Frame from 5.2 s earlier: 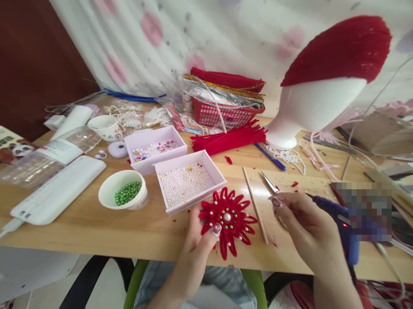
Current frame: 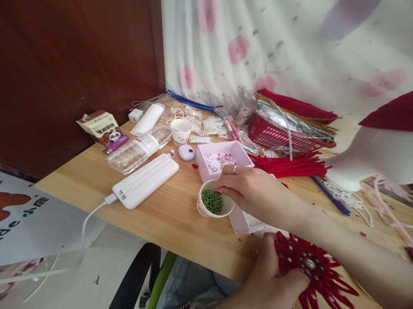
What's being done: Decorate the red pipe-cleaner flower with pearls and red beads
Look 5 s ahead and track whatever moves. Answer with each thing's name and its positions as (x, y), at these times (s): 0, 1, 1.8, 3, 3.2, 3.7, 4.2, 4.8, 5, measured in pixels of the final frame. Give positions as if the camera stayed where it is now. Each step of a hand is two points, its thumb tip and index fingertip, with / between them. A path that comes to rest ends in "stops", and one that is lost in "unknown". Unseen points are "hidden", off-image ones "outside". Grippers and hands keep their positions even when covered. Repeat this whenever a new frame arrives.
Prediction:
red pipe-cleaner flower: (310, 267) (307, 254) (297, 248) (302, 248) (291, 246) (322, 252) (340, 267) (327, 263) (321, 263)
thin metal bead needle: hidden (236, 191) (331, 266) (315, 254) (314, 255) (333, 271) hidden hidden hidden
left hand: (308, 281)/(292, 241) (314, 272)/(293, 232) (313, 288)/(277, 240) outside/(279, 248) (308, 297)/(269, 247) outside/(304, 253) outside/(315, 252) outside/(294, 243) outside/(292, 244)
right hand: (225, 186)/(214, 193) (251, 191)/(246, 196) (355, 285)/(352, 277) (333, 274)/(330, 265) (333, 274)/(326, 268) (350, 292)/(343, 287) (346, 267)/(346, 267) (343, 269)/(348, 274) (341, 268)/(347, 273)

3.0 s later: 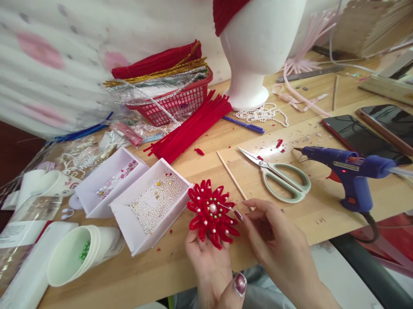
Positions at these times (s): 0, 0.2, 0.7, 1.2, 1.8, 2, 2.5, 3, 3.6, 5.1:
red pipe-cleaner flower: (213, 211) (212, 212) (213, 212) (223, 219) (223, 218) (224, 218) (223, 216) (222, 218) (222, 222) (244, 199)
thin metal bead needle: (226, 208) (226, 209) (244, 212) hidden hidden hidden hidden hidden hidden (275, 176)
left hand: (231, 271)/(195, 228) (219, 264)/(198, 227) (237, 272)/(199, 226) (238, 269)/(205, 218) (238, 267)/(201, 215) (238, 273)/(202, 216) (241, 265)/(203, 214) (234, 252)/(206, 215) (236, 256)/(206, 217) (264, 240)/(223, 198)
right hand: (244, 216)/(240, 208) (243, 216)/(240, 213) (258, 224)/(255, 221) (238, 209)/(241, 207) (240, 210)/(246, 212) (238, 211)/(245, 212) (240, 209)/(244, 211) (238, 207)/(239, 209) (238, 214)/(237, 212) (268, 185)/(259, 197)

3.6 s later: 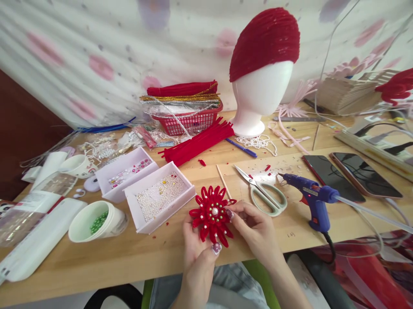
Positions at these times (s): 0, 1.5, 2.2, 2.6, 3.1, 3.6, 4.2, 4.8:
red pipe-cleaner flower: (214, 214) (232, 198) (222, 169) (215, 165) (226, 171) (228, 173) (187, 199) (180, 213)
thin metal bead needle: hidden (258, 188) hidden hidden (254, 178) (247, 191) (235, 214) (213, 220)
left hand: (220, 236)/(201, 209) (240, 223)/(217, 197) (230, 179)/(207, 167) (224, 171)/(202, 163) (214, 169)/(204, 164) (212, 165)/(215, 167) (171, 198)/(177, 175) (150, 203)/(166, 191)
right hand: (226, 212)/(225, 212) (251, 191)/(244, 203) (262, 165)/(252, 174) (261, 163)/(264, 185) (248, 173)/(243, 188) unknown

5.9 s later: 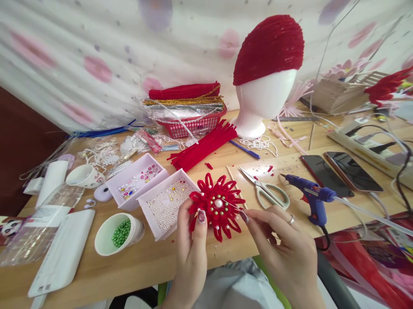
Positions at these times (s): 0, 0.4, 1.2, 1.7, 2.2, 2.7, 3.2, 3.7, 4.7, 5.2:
thin metal bead needle: (232, 206) (235, 204) (238, 206) (238, 206) (235, 205) (233, 210) (235, 210) (237, 207) (240, 211) (237, 215)
left hand: (199, 208)/(196, 197) (203, 206)/(200, 197) (209, 207)/(207, 198) (206, 207)/(203, 198) (207, 207)/(202, 200) (203, 205)/(193, 200) (203, 203)/(195, 199) (211, 203)/(203, 198) (208, 205)/(201, 197) (213, 206)/(204, 199)
right hand: (249, 216)/(243, 217) (250, 213)/(246, 214) (257, 215)/(251, 216) (255, 215)/(249, 216) (253, 215)/(246, 216) (248, 214)/(241, 216) (249, 214)/(243, 214) (254, 214)/(248, 215) (257, 218)/(250, 218) (257, 221)/(250, 223)

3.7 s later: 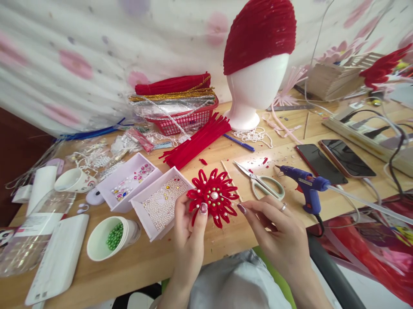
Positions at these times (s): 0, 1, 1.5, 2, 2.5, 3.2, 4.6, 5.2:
red pipe-cleaner flower: (214, 197) (213, 196) (216, 198) (217, 198) (217, 200) (221, 206) (229, 217) (230, 222)
thin metal bead needle: (231, 203) (233, 207) (231, 211) (229, 212) (226, 211) (250, 207) hidden hidden
left hand: (203, 201)/(196, 196) (200, 203)/(194, 195) (204, 204)/(196, 197) (205, 204)/(197, 197) (206, 205)/(200, 197) (206, 205)/(195, 190) (214, 202)/(211, 192) (218, 205)/(211, 194)
right hand: (248, 209)/(241, 210) (251, 212)/(244, 214) (251, 216)/(244, 218) (253, 216)/(243, 218) (248, 215)/(238, 218) (267, 211)/(263, 212) (236, 205)/(235, 211) (231, 206)/(235, 218)

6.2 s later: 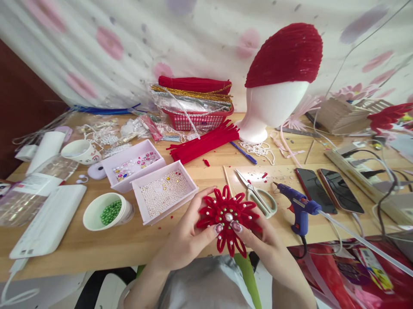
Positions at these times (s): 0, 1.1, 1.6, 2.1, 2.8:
red pipe-cleaner flower: (228, 219) (222, 213) (221, 215) (216, 223) (213, 224)
left hand: (220, 223)/(216, 190) (210, 201)/(212, 193) (203, 207)/(201, 195) (195, 210)/(203, 201) (188, 215)/(199, 208)
right hand: (236, 220)/(230, 206) (259, 204)/(260, 209) (249, 209)/(247, 207) (243, 208)/(244, 211) (230, 216)/(228, 212)

